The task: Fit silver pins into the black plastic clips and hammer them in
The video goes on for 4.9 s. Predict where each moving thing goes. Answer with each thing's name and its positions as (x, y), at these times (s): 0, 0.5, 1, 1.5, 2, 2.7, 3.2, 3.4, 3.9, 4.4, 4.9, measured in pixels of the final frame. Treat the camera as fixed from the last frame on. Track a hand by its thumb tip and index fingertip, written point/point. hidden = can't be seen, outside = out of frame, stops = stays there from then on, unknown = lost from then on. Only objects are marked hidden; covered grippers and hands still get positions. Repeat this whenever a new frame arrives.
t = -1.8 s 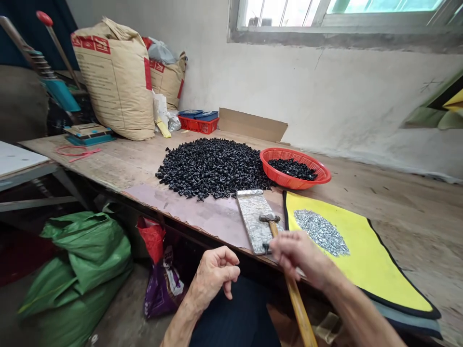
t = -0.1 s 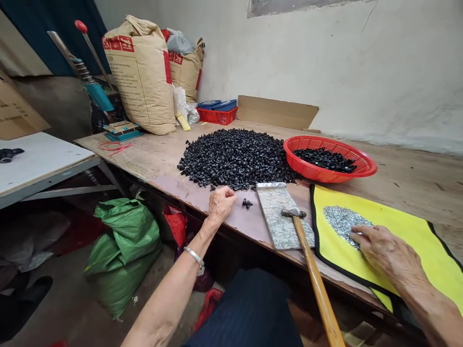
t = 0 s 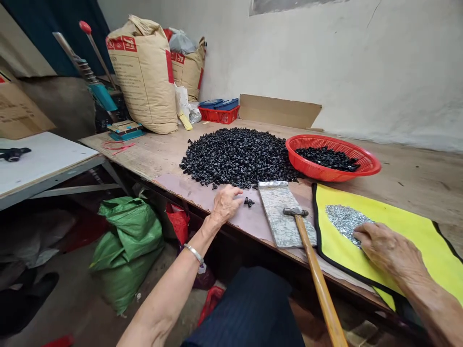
black plastic clip: (251, 202) (255, 192) (280, 236) (293, 262) (285, 262) (282, 262) (280, 264) (281, 264) (288, 268) (288, 264) (286, 258)
small silver pin: hidden hidden (307, 259) hidden hidden hidden hidden (283, 263) (286, 262) (289, 261) hidden
left hand: (242, 197)/(243, 194) (253, 200)/(253, 197) (282, 242)/(274, 233) (293, 267)/(296, 262) (288, 259)/(283, 254) (290, 268)/(281, 261) (288, 270)/(280, 266) (287, 270)/(279, 267) (294, 274)/(286, 269) (292, 269)/(288, 269) (293, 261)/(282, 259)
right hand: (356, 230)/(354, 234) (362, 225)/(364, 231) (311, 265)/(309, 263) (299, 253)/(296, 256) (292, 266)/(285, 267) (291, 262)/(289, 258) (285, 263)/(286, 262) (286, 265)/(288, 265) (292, 266)/(294, 266) (290, 263)/(294, 264) (294, 259)/(294, 255)

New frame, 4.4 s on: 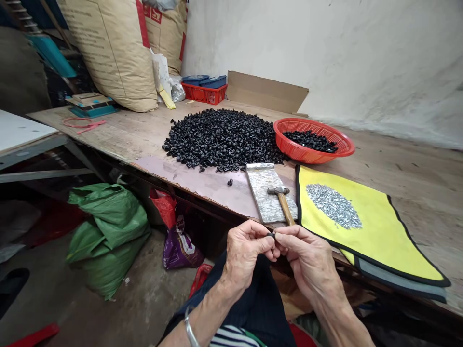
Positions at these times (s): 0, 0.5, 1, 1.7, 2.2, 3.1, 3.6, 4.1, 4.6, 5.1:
wooden-handled hammer: (291, 222) (291, 222) (301, 239) (302, 234) (297, 236) (318, 232) (296, 236) (303, 238) (299, 254) (299, 254)
black plastic clip: (273, 235) (272, 231) (263, 206) (260, 207) (259, 207) (258, 207) (259, 205) (256, 206) (250, 207) (250, 210)
left hand: (277, 239)/(273, 239) (277, 233)/(268, 232) (265, 206)/(257, 205) (264, 206)/(256, 207) (260, 208)/(255, 208) (259, 209)/(256, 207) (258, 209)/(256, 207) (255, 210)/(253, 208) (252, 209)/(248, 208) (252, 210)/(247, 209)
right hand: (276, 234)/(278, 235) (278, 231)/(278, 228) (285, 227)/(291, 223) (295, 232)/(293, 232) (295, 233)/(289, 221) (305, 232)/(305, 213) (297, 233)/(294, 220) (300, 229)/(295, 218) (266, 195)/(264, 197) (266, 195)/(264, 196)

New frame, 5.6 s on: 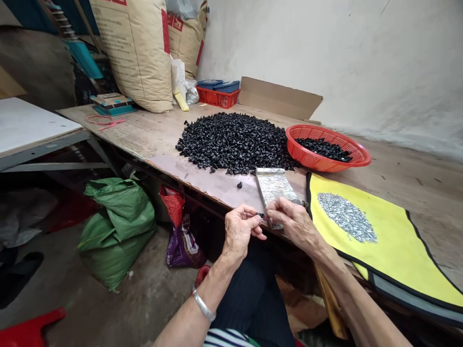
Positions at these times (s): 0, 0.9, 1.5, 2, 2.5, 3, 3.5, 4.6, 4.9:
wooden-handled hammer: (320, 270) (320, 270) (320, 270) (320, 270) (314, 251) (319, 257) (304, 249) stops
black plastic clip: (261, 216) (272, 224) (277, 227) (275, 227) (269, 212) stops
left hand: (265, 215)/(258, 215) (276, 225)/(270, 224) (281, 227)/(274, 226) (278, 227)/(268, 225) (272, 214)/(264, 211) stops
right hand: (271, 208)/(269, 215) (275, 223)/(280, 225) (279, 228)/(284, 227) (279, 226)/(281, 227) (301, 238)/(315, 243) (301, 238)/(306, 250) (302, 240)/(298, 232) (304, 241)/(300, 227) (301, 242)/(298, 230)

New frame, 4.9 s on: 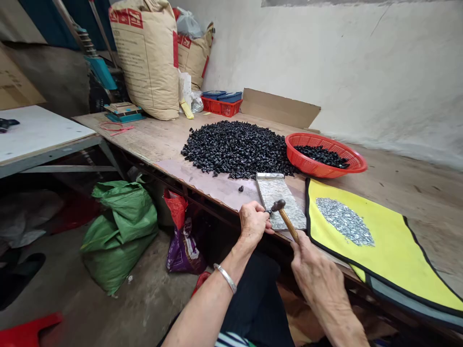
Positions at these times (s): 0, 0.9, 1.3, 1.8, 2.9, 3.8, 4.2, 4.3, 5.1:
wooden-handled hammer: (301, 246) (308, 249) (307, 249) (305, 237) stops
black plastic clip: (268, 212) (267, 212) (269, 234) (272, 244) (270, 247) (272, 253) (275, 264) (296, 241) hidden
small silver pin: hidden hidden (272, 234) (275, 243) (273, 246) hidden hidden hidden hidden
left hand: (269, 214)/(265, 212) (268, 213)/(263, 212) (270, 237)/(263, 236) (274, 247)/(265, 247) (266, 248)/(268, 255) (275, 256)/(269, 260) (276, 265)/(267, 259) (273, 262)/(266, 254) (241, 183)/(240, 181)
right hand: (299, 242)/(296, 231) (298, 234)/(300, 220) (298, 235)/(295, 227) (279, 246)/(273, 248) (274, 250)/(268, 245) (278, 254)/(277, 262) (289, 267)/(288, 271) (306, 234)/(310, 242) (301, 239)/(300, 253)

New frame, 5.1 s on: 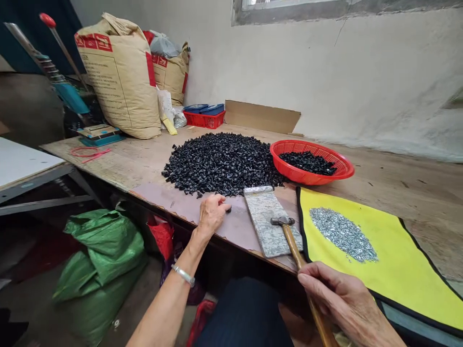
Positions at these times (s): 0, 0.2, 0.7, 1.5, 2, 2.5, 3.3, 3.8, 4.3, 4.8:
wooden-handled hammer: (303, 271) (303, 271) (303, 271) (303, 271) (303, 271) (303, 271) (303, 271) (303, 271) (303, 271) (311, 284)
black plastic clip: (228, 210) (231, 207) (245, 223) (277, 265) (272, 271) (278, 282) (277, 290) (283, 290) (276, 281) (264, 246)
small silver pin: hidden hidden hidden hidden (301, 281) hidden hidden (285, 286) (278, 275) hidden
left hand: (229, 205)/(228, 203) (232, 210)/(231, 209) (246, 222)/(239, 223) (276, 260)/(271, 259) (284, 279)/(271, 265) (292, 293)/(281, 281) (289, 302)/(279, 288) (288, 293)/(282, 290) (281, 280)/(277, 278) (268, 246)/(261, 245)
right hand: (300, 276)/(303, 292) (327, 258)/(328, 264) (342, 236)/(340, 242) (347, 246)/(350, 253) (304, 285)/(303, 286) (286, 277)/(283, 275) (283, 290)/(285, 289) (287, 288)/(292, 286) (280, 278)/(286, 282) (298, 255)/(301, 257)

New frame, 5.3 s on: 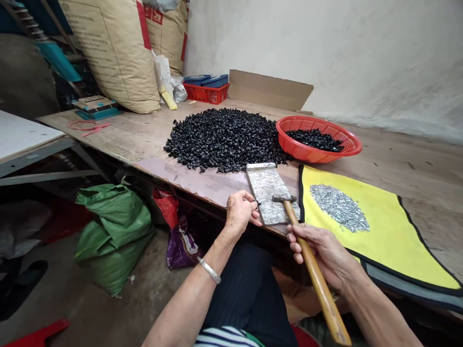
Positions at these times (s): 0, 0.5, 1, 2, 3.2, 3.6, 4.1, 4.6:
wooden-handled hammer: (306, 254) (297, 232) (298, 226) (298, 226) (299, 241) (291, 241) (287, 224) (287, 224)
black plastic clip: (258, 203) (258, 202) (257, 204) (257, 202) (255, 205) (252, 221) (261, 235) (272, 244)
small silver pin: hidden hidden hidden hidden hidden hidden (264, 230) (274, 243)
left hand: (258, 204)/(255, 201) (258, 204)/(254, 202) (260, 203)/(255, 203) (256, 206)/(254, 204) (256, 205)/(252, 206) (249, 218)/(246, 223) (261, 235)/(254, 237) (260, 246)/(267, 263)
right hand: (290, 228)/(290, 231) (292, 227)/(288, 223) (292, 223)/(290, 211) (293, 223)/(292, 205) (289, 223)/(285, 212) (279, 224)/(276, 222) (271, 228)/(261, 234) (276, 249)/(269, 240)

